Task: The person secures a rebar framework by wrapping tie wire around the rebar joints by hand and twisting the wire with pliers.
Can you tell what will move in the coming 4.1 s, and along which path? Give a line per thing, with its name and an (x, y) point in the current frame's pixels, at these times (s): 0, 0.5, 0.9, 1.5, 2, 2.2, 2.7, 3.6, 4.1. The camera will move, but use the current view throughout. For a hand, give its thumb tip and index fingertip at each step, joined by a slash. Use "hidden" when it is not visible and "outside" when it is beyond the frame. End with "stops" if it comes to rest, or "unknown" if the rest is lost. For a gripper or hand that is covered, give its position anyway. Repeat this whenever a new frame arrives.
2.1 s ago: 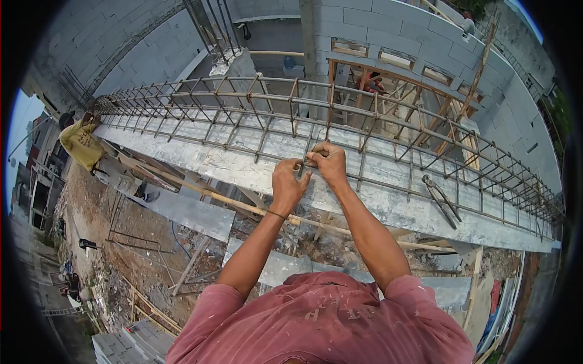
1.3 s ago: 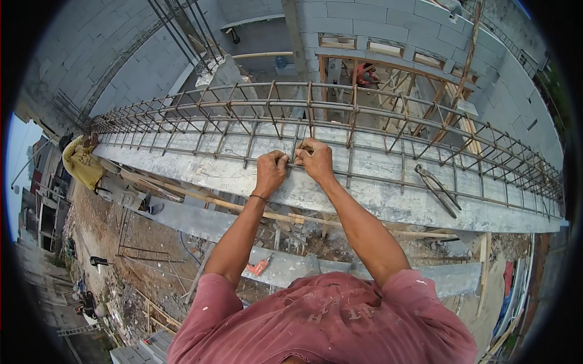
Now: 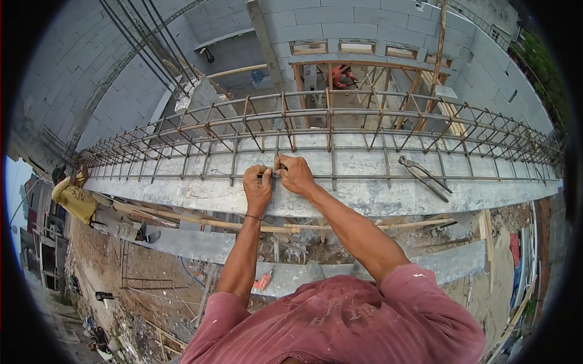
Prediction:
left hand: (268, 167)/(267, 171) (270, 179)/(274, 171) (283, 181)/(273, 169) (278, 178)/(250, 173) (273, 189)/(266, 187) (272, 184)/(267, 185) (268, 183)/(260, 170) (269, 166)/(267, 164) (262, 164)/(261, 167)
right hand: (280, 168)/(279, 165) (278, 168)/(277, 166) (278, 168)/(277, 166) (274, 174)/(267, 168) (277, 180)/(270, 173) (278, 180)/(270, 171) (278, 165)/(278, 165) (283, 163)/(284, 164) (287, 165)/(289, 168)

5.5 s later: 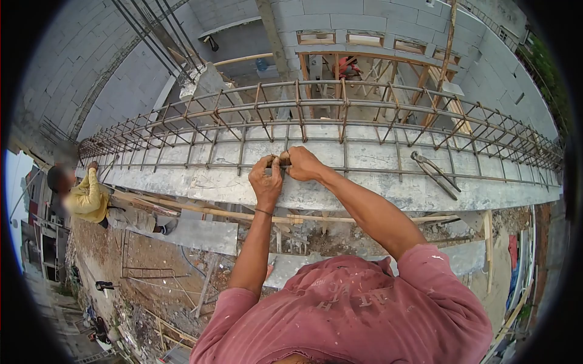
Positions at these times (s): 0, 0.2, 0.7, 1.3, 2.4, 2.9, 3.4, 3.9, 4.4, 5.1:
thin tie wire: (281, 163) (282, 163) (283, 169) (284, 170) (283, 175) (282, 173) (283, 171) (279, 176) (283, 174) (279, 172)
left hand: (276, 156)/(275, 158) (275, 157)/(274, 157) (284, 178)/(284, 169) (288, 175)/(268, 170) (279, 183)/(279, 177) (280, 179)/(275, 176) (282, 179)/(277, 176) (277, 189)/(281, 178) (279, 185)/(281, 176) (272, 183)/(278, 177)
right hand: (292, 167)/(287, 164) (290, 166)/(285, 163) (290, 165)/(281, 162) (285, 170)/(278, 165) (284, 177)/(281, 174) (285, 177)/(283, 173) (287, 179)/(285, 177) (285, 178)/(285, 177) (289, 176)/(288, 175) (285, 173)/(275, 165)

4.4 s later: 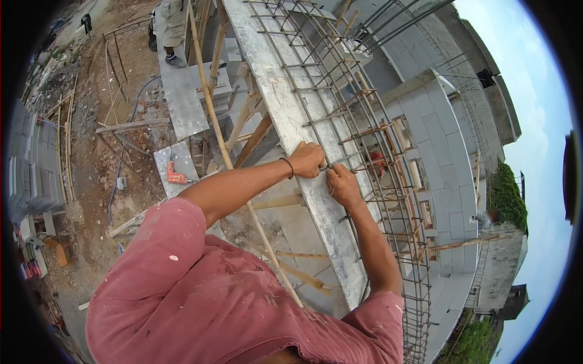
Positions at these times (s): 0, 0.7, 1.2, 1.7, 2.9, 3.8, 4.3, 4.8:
left hand: (312, 168)/(319, 166) (313, 162)/(319, 165) (313, 160)/(319, 164) (315, 159)/(318, 161) (324, 156)/(323, 153) (327, 160)/(328, 156) stops
right hand: (329, 175)/(331, 175) (332, 172)/(336, 161) (331, 172)/(332, 163) (330, 172)/(333, 164) (331, 172)/(333, 163) (331, 171)/(336, 164) (330, 171)/(334, 166) (332, 171)/(340, 165)

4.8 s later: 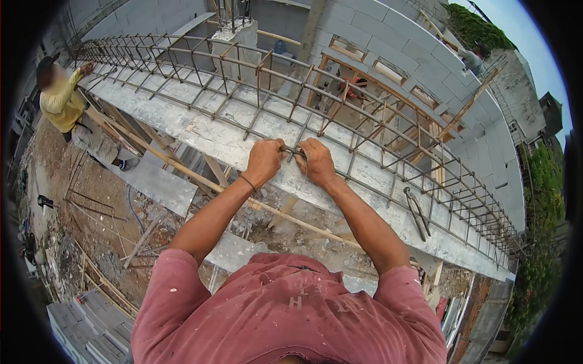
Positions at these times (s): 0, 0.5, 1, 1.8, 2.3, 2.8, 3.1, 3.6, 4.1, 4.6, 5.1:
long-handled steel pliers: (417, 211) (417, 211) (417, 211) (417, 211) (417, 211) (417, 211) (417, 211) (417, 211) (415, 209) (396, 192) (319, 138)
thin tie wire: (292, 152) (294, 151) (291, 150) (275, 146) (293, 149) (289, 149) (292, 149) (298, 146) (292, 150) stops
left hand: (286, 152)/(282, 147) (288, 148)/(284, 146) (290, 146)/(287, 145) (291, 148)/(292, 143) (286, 154)/(282, 146) (277, 150)/(280, 148) (275, 140)/(281, 139) (298, 140)/(303, 136) (260, 146)/(258, 135) (255, 144)/(252, 132) (250, 149)/(249, 138)
right hand: (298, 154)/(299, 144) (304, 151)/(306, 149) (295, 152)/(296, 149) (255, 157)/(257, 157) (308, 139)/(304, 131) (295, 145)/(295, 144) (293, 151)/(294, 150) (328, 173)/(338, 151) (418, 222)/(426, 212) (406, 207)/(407, 190) (337, 131)/(344, 130)

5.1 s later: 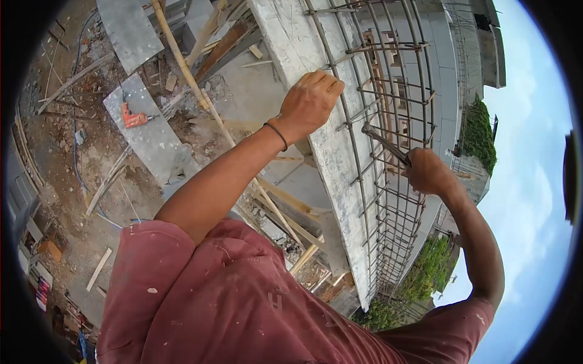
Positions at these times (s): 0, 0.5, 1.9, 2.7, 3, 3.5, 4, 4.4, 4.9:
long-handled steel pliers: (390, 147) (380, 133) (374, 126) (373, 151) (376, 149) (381, 131) (385, 148) (378, 157) (382, 140)
left hand: (326, 91)/(338, 81) (331, 91)/(333, 88) stops
right hand: (412, 163)/(415, 167) (409, 148)/(411, 152) (398, 132)/(399, 133) (379, 165)/(388, 166) (382, 162)/(393, 165) (402, 141)/(401, 121) (398, 146)/(408, 168) (391, 161)/(395, 174) (402, 154)/(405, 129)

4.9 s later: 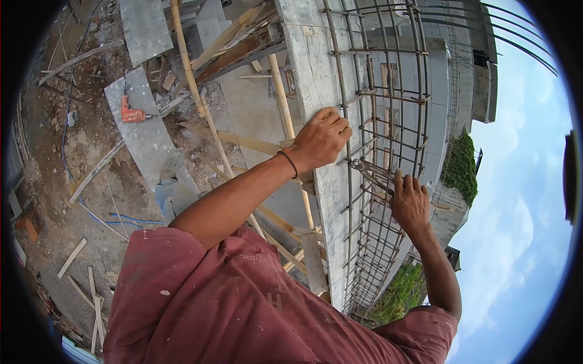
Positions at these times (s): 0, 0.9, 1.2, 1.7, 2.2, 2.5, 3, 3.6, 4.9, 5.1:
long-handled steel pliers: (376, 177) (377, 166) (377, 171) (379, 173) (378, 171) (379, 170) (378, 176) (369, 182) (338, 260) (345, 272)
thin tie wire: (351, 162) (350, 161) (350, 161) (350, 162) (349, 161) (348, 159) (348, 161) (344, 163) (349, 237) (349, 237)
left hand: (337, 135)/(344, 131) (338, 136)/(344, 132) (337, 135)/(343, 132) (339, 136)/(344, 132) (340, 136)/(346, 133) (339, 135)/(347, 130) (339, 136)/(348, 131) (339, 135)/(349, 128) (345, 262)/(337, 261) (346, 261)/(340, 260)
right hand: (393, 191)/(398, 170) (405, 165)/(402, 154) (397, 175)/(403, 175) (399, 182)/(402, 175) (406, 174)/(407, 166) (400, 180)/(405, 175) (391, 189)/(404, 196) (384, 187)/(383, 205) (329, 271)/(324, 270) (345, 284)/(340, 266)

